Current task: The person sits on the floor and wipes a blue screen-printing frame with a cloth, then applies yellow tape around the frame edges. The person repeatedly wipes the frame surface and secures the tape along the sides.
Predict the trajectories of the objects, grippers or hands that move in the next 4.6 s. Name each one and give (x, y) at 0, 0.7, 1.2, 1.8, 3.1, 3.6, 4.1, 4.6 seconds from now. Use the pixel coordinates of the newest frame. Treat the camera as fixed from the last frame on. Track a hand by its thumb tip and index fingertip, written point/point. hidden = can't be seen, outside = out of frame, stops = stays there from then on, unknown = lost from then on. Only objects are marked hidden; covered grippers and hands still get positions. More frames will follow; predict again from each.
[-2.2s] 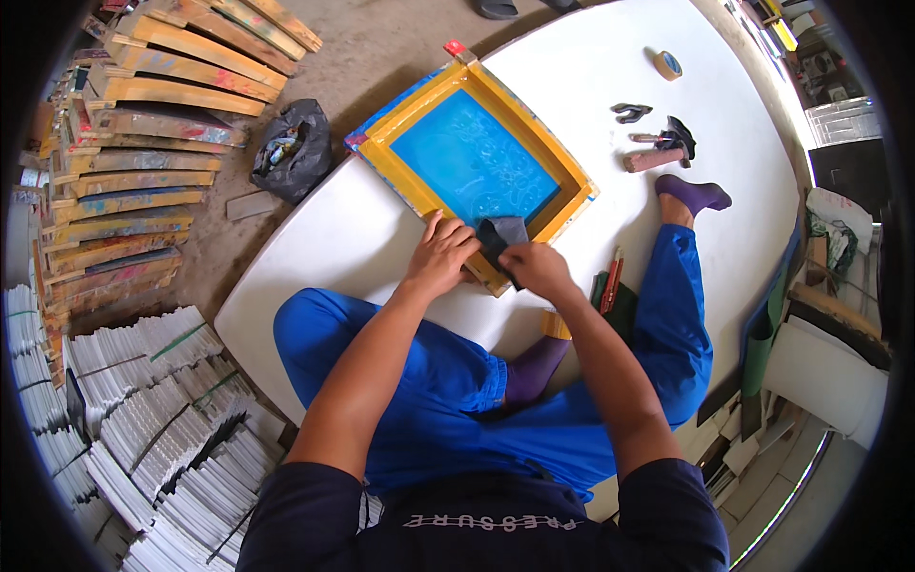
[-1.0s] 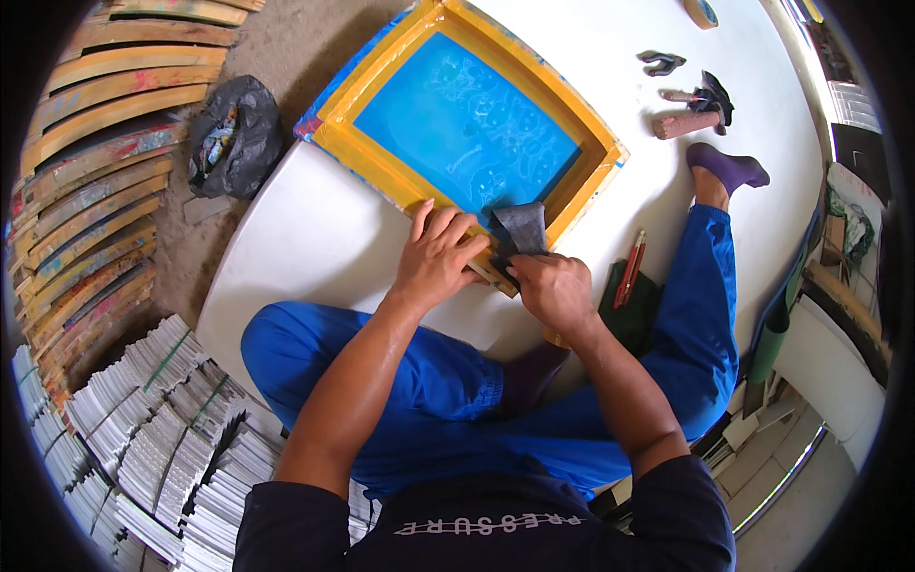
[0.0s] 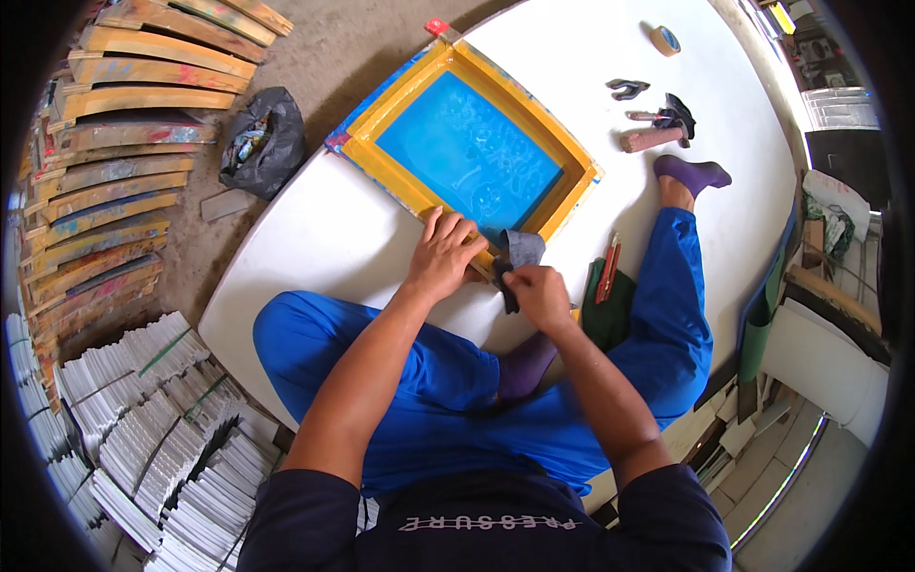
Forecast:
yellow screen-printing frame with blue mesh: (469, 154) (463, 161) (465, 157) (471, 159) (499, 163) (538, 181) stops
dark grey cloth: (519, 256) (500, 140) stops
roll of yellow tape: (556, 324) (556, 324) (556, 324) (556, 324) (570, 279) (548, 292) (545, 296) (542, 309)
left hand: (476, 275)/(481, 246) (449, 268)/(457, 238) (485, 260)/(487, 218) (469, 249)/(443, 226) (490, 254)/(471, 217) (508, 249)/(531, 231) (519, 256)/(524, 243) (516, 259)/(519, 247)
right hand: (508, 276)/(510, 273) (558, 196)/(574, 192) (553, 189)/(570, 160) (505, 255)/(523, 209) (574, 296)/(580, 267) (532, 303)/(537, 261) (564, 293)/(568, 258) (552, 297)/(550, 275)

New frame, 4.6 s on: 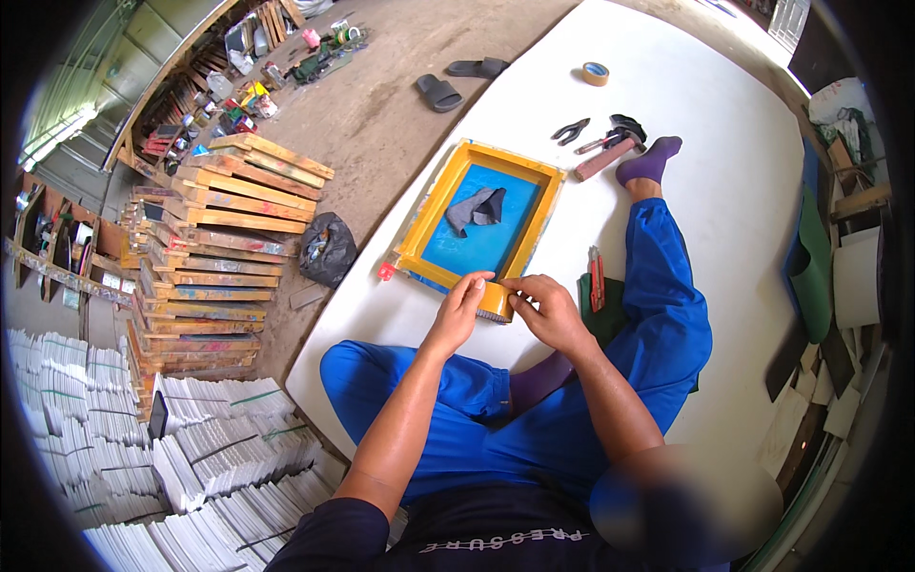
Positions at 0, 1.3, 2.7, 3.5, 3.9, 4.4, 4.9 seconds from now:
roll of yellow tape: (495, 302) (501, 312) (500, 320) (501, 322) (499, 321) (509, 325) (500, 320)
left hand: (479, 278)/(491, 275) (486, 281)/(502, 287) (491, 287)/(500, 295) (493, 285)/(504, 297) (485, 288)/(503, 298) (489, 293)/(508, 297) (498, 320)/(495, 311)
right hand: (514, 299)/(507, 283) (523, 290)/(526, 283) (528, 308)/(528, 301) (516, 301)/(520, 297) (515, 299)/(518, 292) (528, 305)/(531, 305) (506, 312)/(510, 302)

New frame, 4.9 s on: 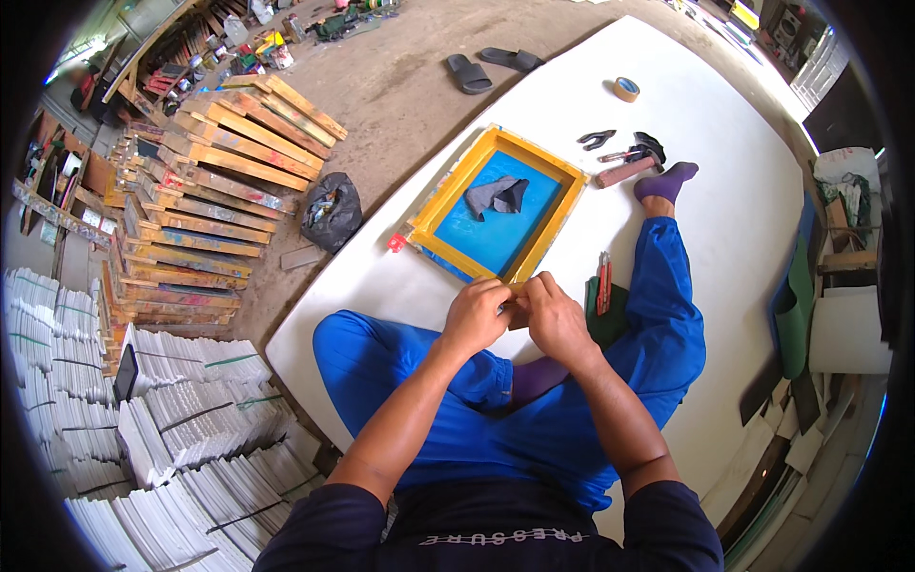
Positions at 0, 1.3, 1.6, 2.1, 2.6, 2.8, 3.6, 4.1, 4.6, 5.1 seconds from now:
roll of yellow tape: (515, 309) (570, 312) (564, 322) (558, 324) stops
red utility knife: (603, 283) (603, 283) (603, 283) (603, 283) (604, 272) (605, 273) (546, 331) (539, 334) (596, 274) (610, 280)
small piece of yellow tape: hidden hidden hidden hidden hidden hidden (525, 331) (525, 329) (501, 311) (505, 319)
left hand: (512, 309)/(510, 300) (532, 306)/(530, 313) (528, 314)/(526, 321) (524, 318)/(523, 324) (519, 322)/(519, 328) (517, 320)/(518, 327) (518, 324)/(519, 328) (519, 324)/(519, 327) (499, 308)/(501, 309) (505, 317)/(506, 317)
right hand: (524, 302)/(529, 293) (560, 331)/(562, 299) (553, 339)/(559, 311) (555, 322)/(553, 312) (584, 288)/(595, 277) (601, 288)/(614, 280) (556, 355)/(548, 325) (548, 352)/(540, 329) (597, 288)/(605, 290) (536, 309)/(538, 292)

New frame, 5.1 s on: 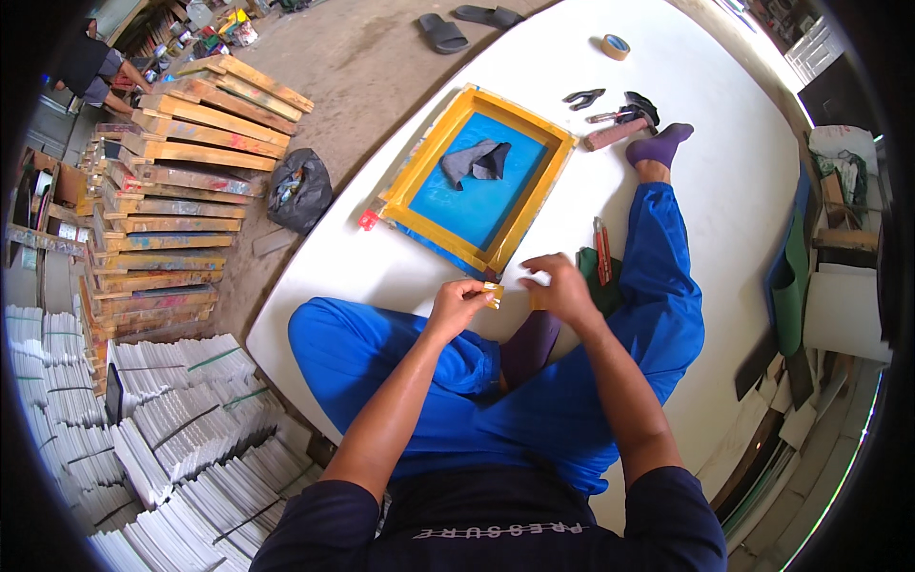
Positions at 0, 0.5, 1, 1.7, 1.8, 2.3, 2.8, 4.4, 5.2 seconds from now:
small piece of yellow tape: (492, 295) (494, 287) (500, 265) (494, 270) (494, 270) (492, 268) (493, 267) (493, 271) (493, 262)
left hand: (492, 293)/(492, 292) (495, 291)/(494, 286) (484, 267)/(479, 263) (484, 269)/(479, 269) (484, 267)/(479, 268) (485, 268)/(477, 268) (483, 268)/(477, 269) (483, 275)/(451, 259) (482, 265)/(451, 253)
right hand: (524, 283)/(526, 265) (503, 284)/(506, 282) (512, 257)/(517, 254) (501, 264)/(508, 261) (500, 264)/(508, 261) (498, 264)/(506, 258) (497, 267)/(506, 260) (501, 262)/(529, 228) (588, 242)/(604, 240)

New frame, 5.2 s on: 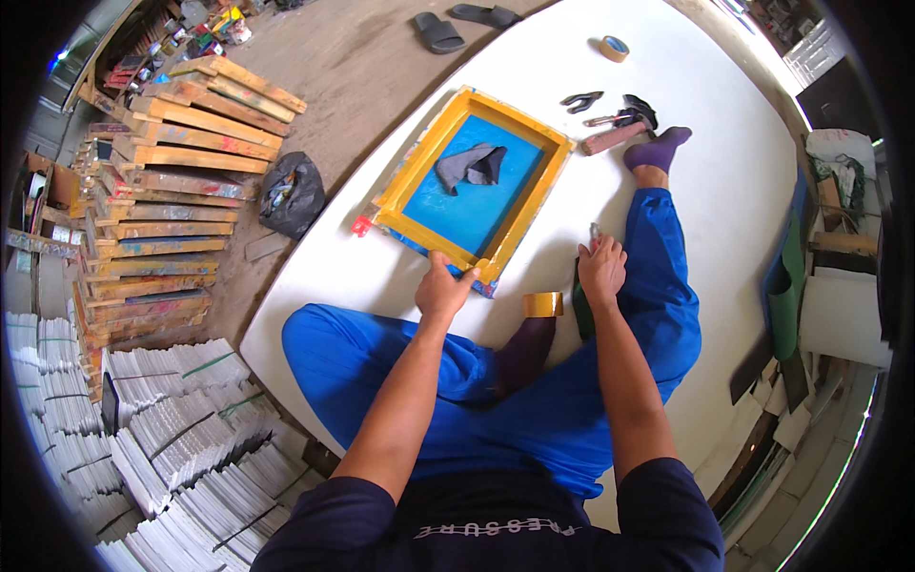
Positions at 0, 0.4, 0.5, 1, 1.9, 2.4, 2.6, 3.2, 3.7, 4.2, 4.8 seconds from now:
red utility knife: (596, 240) (592, 245) (594, 239) (508, 279) (492, 271) (487, 272) (492, 250) (584, 232) (588, 248) stops
left hand: (476, 270)/(444, 259) (481, 272)/(443, 258) (483, 275)/(443, 259) (483, 271)/(447, 257) (483, 271)/(453, 260) (484, 269)/(451, 258) (485, 271)/(454, 260) (482, 294)/(476, 265) (476, 295)/(473, 268) (478, 291)/(476, 267) (466, 291)/(464, 257)
right hand: (583, 247)/(600, 245) (591, 251)/(603, 249) (591, 250)/(602, 246) (520, 281)/(511, 264) (501, 282)/(498, 262) (499, 283)/(496, 267) (498, 259)/(505, 246) (562, 255)/(561, 238) (503, 276)/(486, 266) (501, 278)/(490, 261) (466, 184)/(470, 169)

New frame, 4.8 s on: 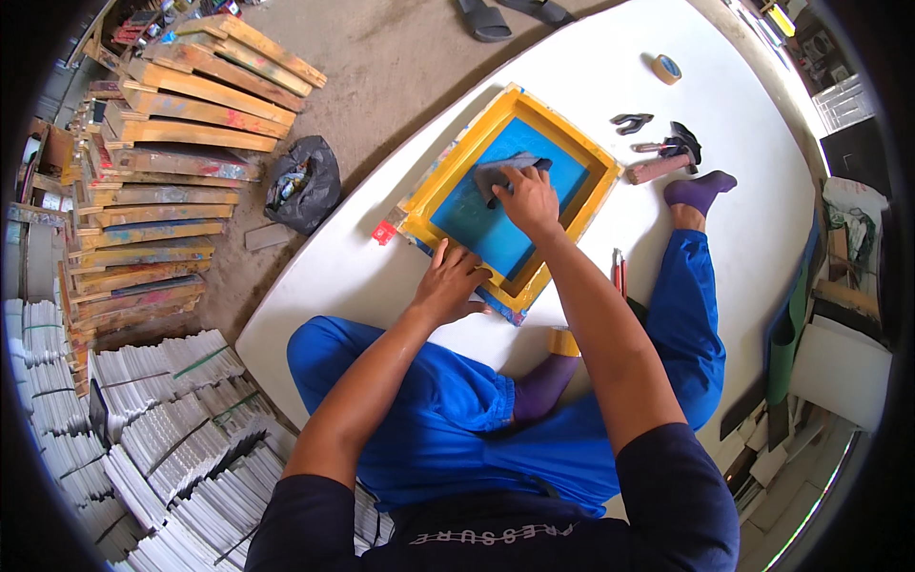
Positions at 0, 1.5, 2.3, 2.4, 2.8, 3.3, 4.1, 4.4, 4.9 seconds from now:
dark grey cloth: (506, 173) (509, 251) (532, 271) (543, 263) (533, 262) (540, 256) (538, 245) (517, 249) (510, 248)
left hand: (488, 311)/(489, 274) (492, 295)/(495, 270) (495, 296)/(497, 274) (495, 296)/(497, 275) (484, 282)/(498, 274) (498, 300)/(497, 275) (495, 294)/(496, 271) (496, 299)/(495, 268) (495, 305)/(495, 272)
right hand: (500, 193)/(505, 176) (509, 292)/(533, 290) (532, 310)/(533, 309) (533, 304)/(535, 303) (530, 308)/(533, 306) (541, 307)/(545, 302) (544, 279)/(548, 277) (536, 286)/(532, 287) (535, 283)/(539, 286)

